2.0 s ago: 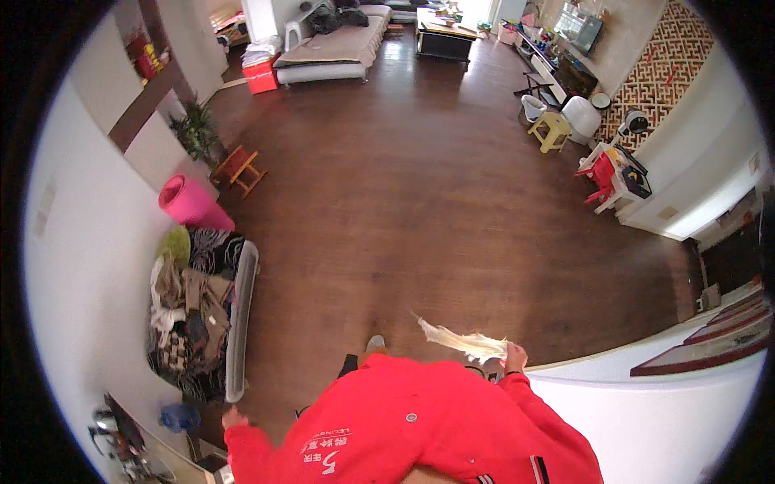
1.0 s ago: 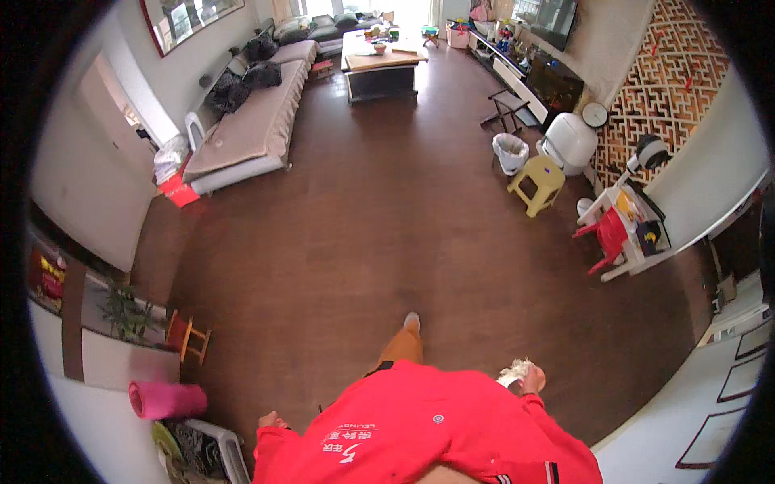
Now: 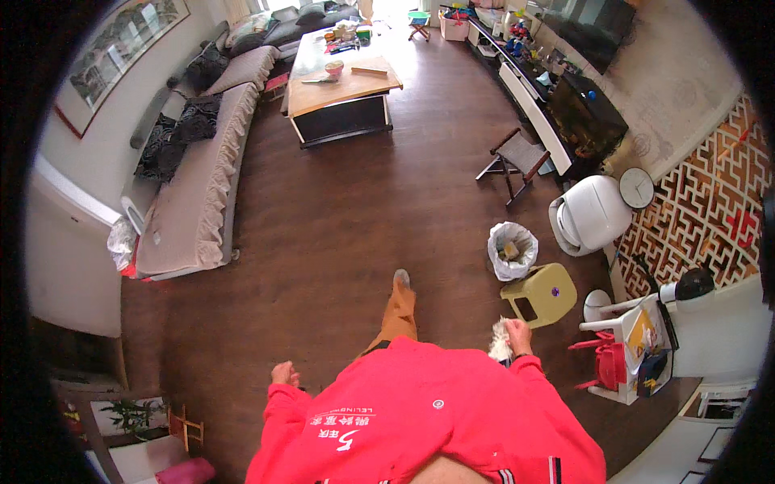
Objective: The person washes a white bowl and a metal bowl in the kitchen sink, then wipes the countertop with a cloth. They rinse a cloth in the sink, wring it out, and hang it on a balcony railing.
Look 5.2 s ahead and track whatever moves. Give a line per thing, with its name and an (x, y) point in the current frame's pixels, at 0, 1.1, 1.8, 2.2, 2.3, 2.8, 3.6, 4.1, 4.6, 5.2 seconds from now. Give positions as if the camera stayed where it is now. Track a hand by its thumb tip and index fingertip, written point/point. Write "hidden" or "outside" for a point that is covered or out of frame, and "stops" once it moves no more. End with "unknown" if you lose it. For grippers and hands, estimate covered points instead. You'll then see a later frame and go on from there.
frayed cream cloth: (500, 341) (503, 91) (434, 9) outside outside outside outside outside outside outside
left hand: (289, 361)/(293, 366) (406, 77)/(405, 81) (430, 15)/(430, 16) outside outside outside outside outside outside outside
right hand: (507, 323)/(507, 326) (504, 76)/(503, 80) outside outside outside outside outside outside outside outside

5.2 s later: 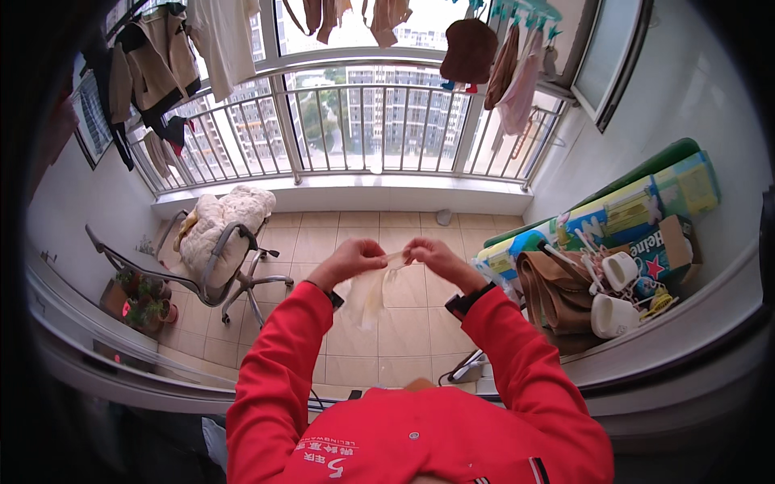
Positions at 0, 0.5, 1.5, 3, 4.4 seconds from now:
frayed cream cloth: (373, 288) (393, 197) (367, 94) hidden hidden
left hand: (386, 264)/(382, 261) (352, 217)/(352, 217) (339, 81)/(338, 84) (349, 326)/(353, 339) (509, 445)/(509, 439)
right hand: (411, 253)/(404, 254) (414, 146)/(410, 147) (402, 80)/(402, 80) (348, 166)/(345, 164) (310, 476)/(305, 471)

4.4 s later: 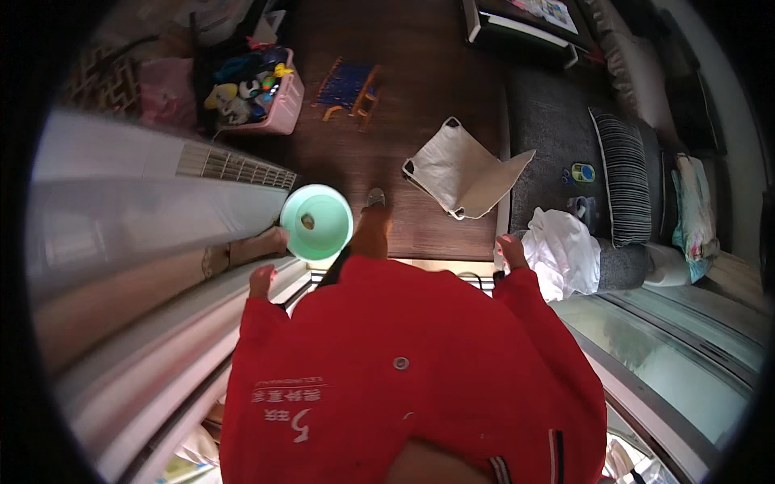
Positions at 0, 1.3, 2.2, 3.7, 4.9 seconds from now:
left hand: (271, 263)/(272, 265) (288, 40)/(283, 39) outside outside outside
right hand: (496, 238)/(500, 237) (478, 34)/(478, 38) outside outside outside

